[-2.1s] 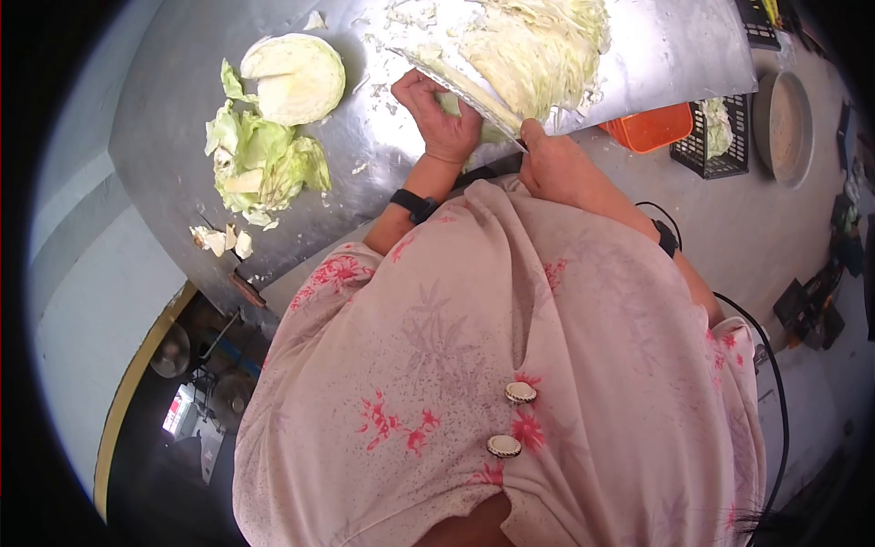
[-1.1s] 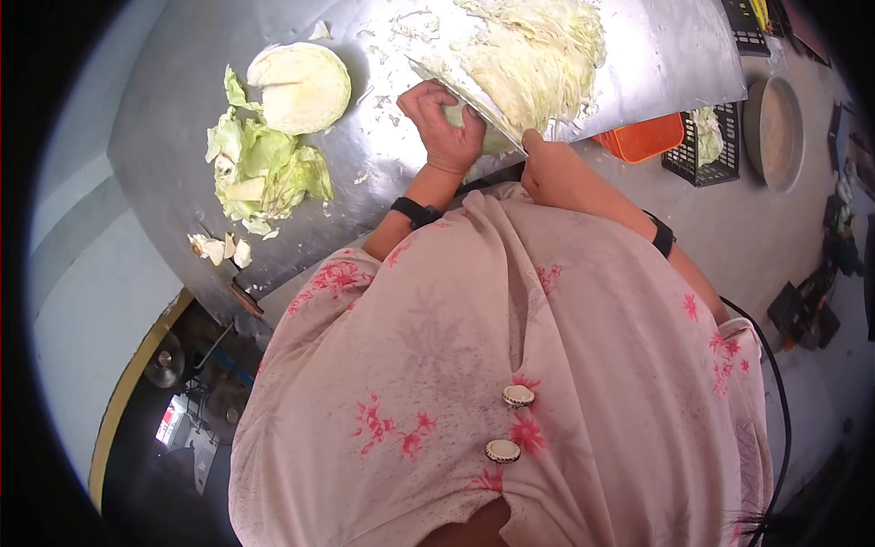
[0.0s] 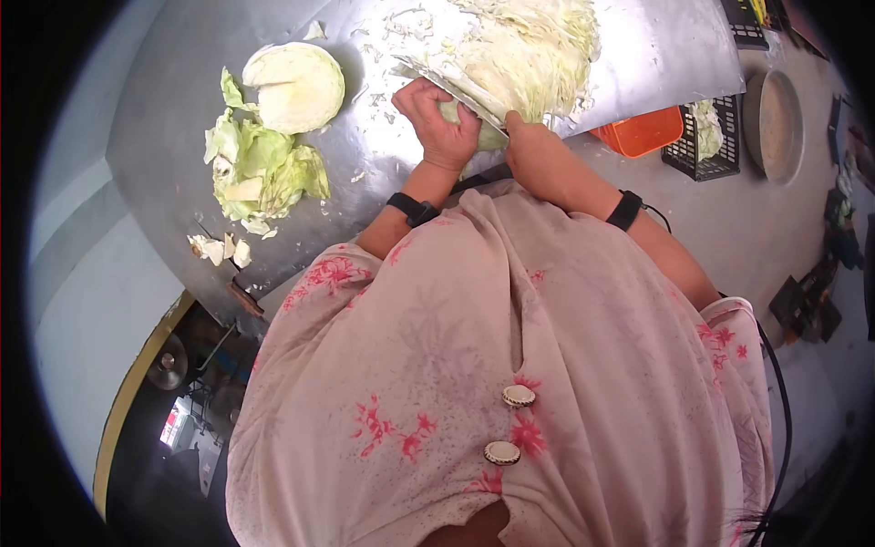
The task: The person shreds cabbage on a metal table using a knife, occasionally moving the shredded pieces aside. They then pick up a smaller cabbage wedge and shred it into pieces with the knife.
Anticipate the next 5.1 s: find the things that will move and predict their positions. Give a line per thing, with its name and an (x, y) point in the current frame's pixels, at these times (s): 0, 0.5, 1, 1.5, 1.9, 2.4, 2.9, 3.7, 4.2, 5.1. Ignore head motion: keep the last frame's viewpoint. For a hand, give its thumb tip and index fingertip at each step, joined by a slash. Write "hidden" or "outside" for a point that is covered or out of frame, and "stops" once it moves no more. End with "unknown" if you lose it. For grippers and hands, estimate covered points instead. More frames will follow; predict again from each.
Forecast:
cleaver with green handle: (458, 93) (456, 92) (479, 92) (486, 86) (490, 89) (503, 78) (624, 45) (599, 34) outside outside
pile of shredded cabbage: (530, 55) (530, 55) (530, 55) (530, 55) (530, 55) (530, 55) (541, 54) (555, 49) (550, 18) (545, 16)
left hand: (470, 101)/(446, 97) (472, 102)/(446, 97) (466, 104)/(447, 96) (451, 120)/(441, 100) (403, 149)/(406, 126) (397, 180)/(395, 154) (488, 101)/(544, 17) (512, 73)/(576, 10) (530, 59)/outside (533, 52)/outside
right hand: (512, 150)/(517, 140) (511, 146)/(514, 136) (531, 143)/(536, 135) (534, 143)/(540, 130) (543, 144)/(544, 127) (559, 127)/(565, 116) (624, 123)/(625, 112) (605, 95)/(611, 85) (611, 32)/(615, 28) (609, 56)/(614, 49)

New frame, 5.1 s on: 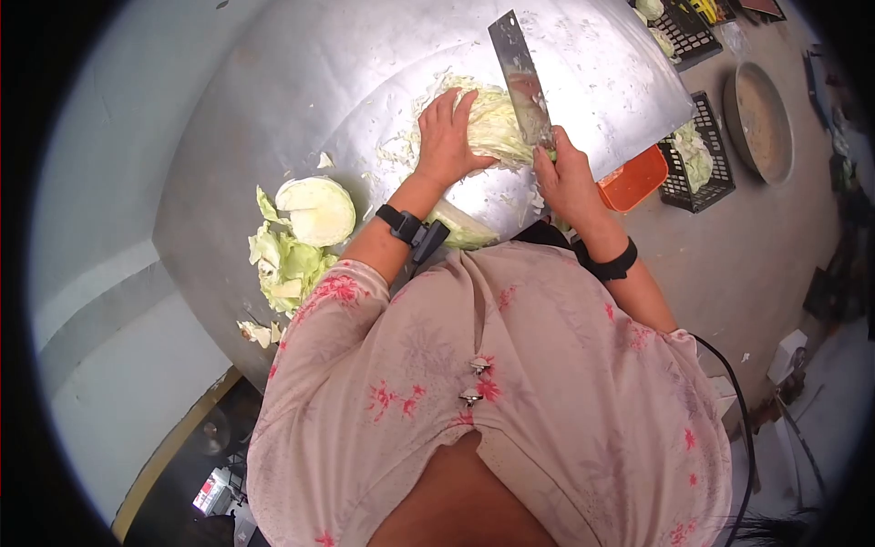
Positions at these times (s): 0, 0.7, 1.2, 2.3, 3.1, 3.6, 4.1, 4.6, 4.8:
cleaver with green handle: (524, 85) (480, 121) (469, 115) (465, 96) (469, 135) (459, 162) (461, 190) (439, 229) (435, 235)
small cabbage wedge: (462, 228) (462, 228) (462, 228) (462, 228) (462, 228) (462, 228) (448, 222) stops
pile of shredded cabbage: (489, 126) (491, 124) (488, 118) (491, 105) (463, 136) (478, 124) (483, 138) stops
left hand: (490, 158)/(477, 92) (487, 157)/(452, 90) (485, 155)/(453, 97) (481, 154)/(455, 98) (423, 182)/(402, 140) (412, 249)/(400, 214) (454, 236)/(407, 201) (446, 235)/(410, 199) (447, 234)/(409, 196)
right hand: (535, 154)/(541, 143) (505, 186)/(512, 177) (493, 172)/(500, 163) (488, 152)/(497, 144) (507, 197)/(510, 180) (503, 195)/(505, 180) (506, 223)/(505, 207) (511, 268)/(503, 247) (504, 279)/(498, 259)

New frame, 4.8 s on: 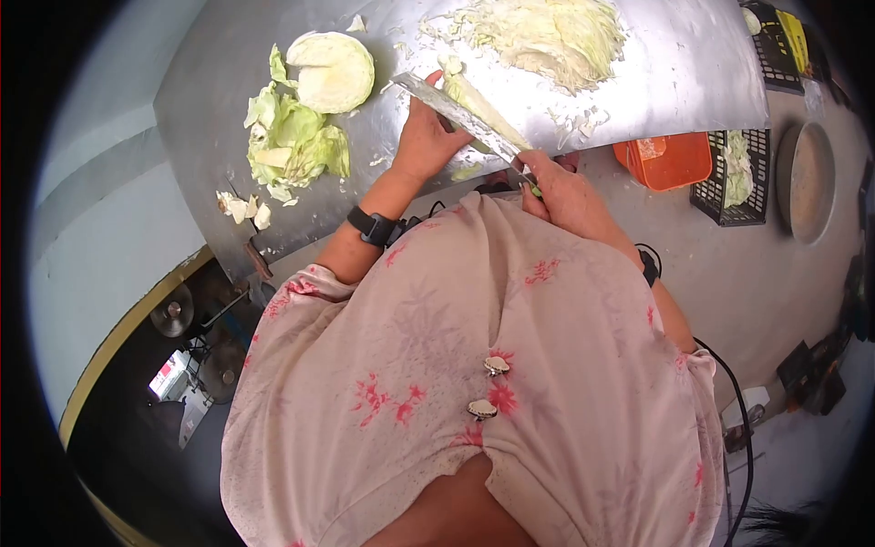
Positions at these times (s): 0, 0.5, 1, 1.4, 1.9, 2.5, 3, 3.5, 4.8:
cleaver with green handle: (462, 118) (463, 109) (460, 108) (464, 103) (462, 105) (466, 111) (474, 118) (478, 120) (482, 111)
small cabbage wedge: (479, 112) (473, 121) (478, 115) (475, 121) stops
left hand: (473, 129)/(443, 76) (472, 126)/(442, 73) (472, 127)/(447, 77) (472, 126)/(446, 79) (469, 124)/(447, 75) (473, 124)/(452, 97) (473, 123)/(444, 92) stops
right hand: (530, 194)/(530, 168) (518, 190)/(522, 168) (518, 187)/(523, 167) (518, 184)/(519, 162) (516, 180)/(523, 167) (524, 185)/(527, 175) (523, 188)/(529, 179) (523, 191)/(531, 182) (522, 183)/(530, 172)

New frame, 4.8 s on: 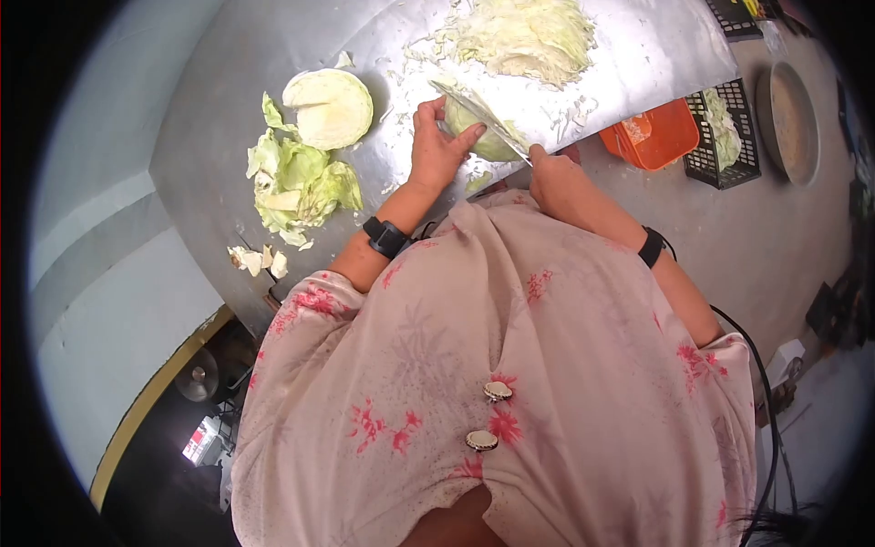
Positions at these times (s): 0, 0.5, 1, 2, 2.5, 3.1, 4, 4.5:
cleaver with green handle: (483, 119) (477, 111) (466, 124) (464, 125) (469, 128) (468, 113) (464, 106) (478, 77)
left hand: (480, 130)/(446, 105) (480, 130)/(444, 104) (475, 133)/(445, 113) (471, 134)/(444, 112) (473, 133)/(446, 113) (477, 133)/(445, 109) (481, 132)/(447, 108) (459, 140)/(428, 116)
right hand: (534, 180)/(539, 169) (526, 153)/(527, 147) (528, 180)/(530, 172) (525, 186)/(527, 173) (531, 195)/(532, 182) (519, 174)/(524, 162) (515, 155)/(517, 147) (511, 139)/(517, 124)

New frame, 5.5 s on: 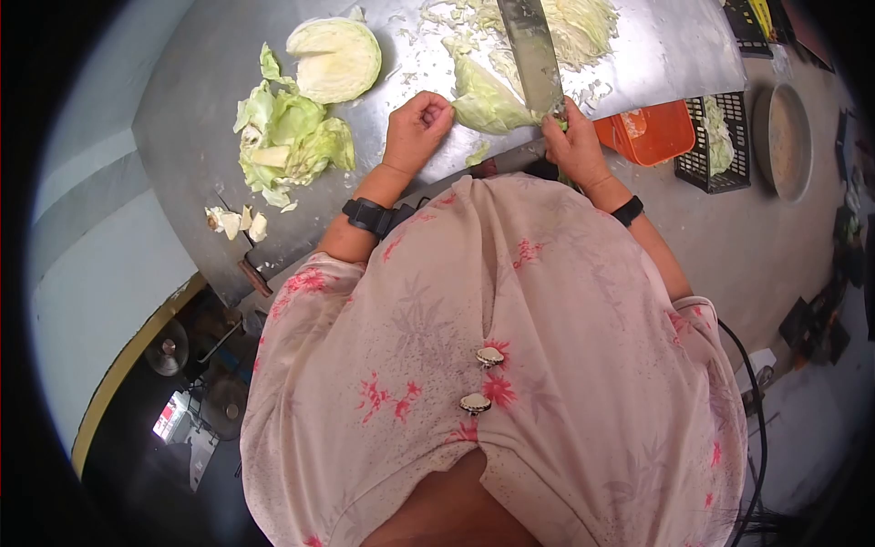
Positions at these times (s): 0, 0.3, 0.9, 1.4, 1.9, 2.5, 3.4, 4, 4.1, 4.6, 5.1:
cleaver with green handle: (533, 55) (519, 57) (509, 64) (502, 66) (505, 69) (501, 68) (513, 50) (518, 49) (511, 51) (514, 53) (563, 47)
left hand: (450, 111)/(445, 109) (462, 105)/(451, 100) (499, 100)/(454, 90) (489, 101)/(455, 88) (503, 99)/(458, 86) (489, 99)/(455, 86) (492, 98)/(460, 84) (498, 101)/(461, 83) (495, 100)/(460, 83) (488, 100)/(459, 85) (482, 102)/(459, 83)
right hand: (543, 121)/(545, 109) (545, 129)/(546, 116) (548, 128)/(540, 109) (544, 130)/(540, 109) (545, 130)/(538, 106) (543, 130)/(538, 108) (531, 103)/(520, 94) (525, 97)/(521, 94) (525, 101)/(516, 90) (526, 101)/(516, 90) (559, 85)/(558, 82)

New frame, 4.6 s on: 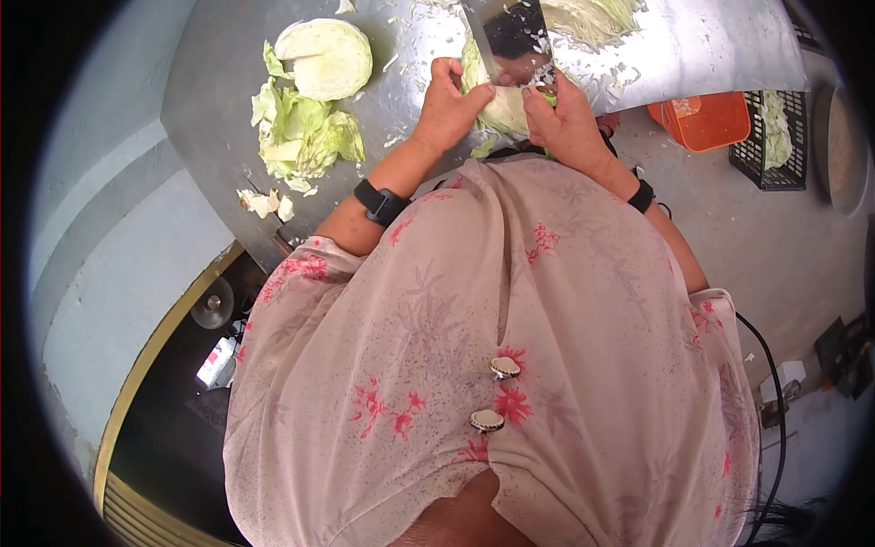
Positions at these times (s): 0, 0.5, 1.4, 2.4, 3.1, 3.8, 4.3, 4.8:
cleaver with green handle: (511, 37) (571, 27) (544, 19) (515, 61) (519, 89) (549, 42) (516, 57) (542, 18)
small cabbage wedge: (498, 101) (491, 91) (495, 83) (500, 78) (494, 80) (484, 87) (453, 97) (464, 87)
pile of shredded cabbage: (588, 19) (588, 19) (588, 19) (588, 19) (588, 19) (588, 19) (564, 6) (557, 14)
left hand: (490, 90)/(459, 73) (482, 94)/(458, 72) (486, 87)/(457, 71) (495, 78)/(457, 73) (496, 74)/(457, 75) (476, 92)/(451, 81) (438, 100)/(419, 92) (465, 93)/(429, 82)
right hand: (526, 95)/(519, 79) (566, 75)/(566, 70) (545, 121)/(559, 108) (581, 174)/(587, 150) (568, 176)/(577, 155) (574, 136)/(583, 117) (557, 139)/(551, 132) (568, 79)/(583, 58)

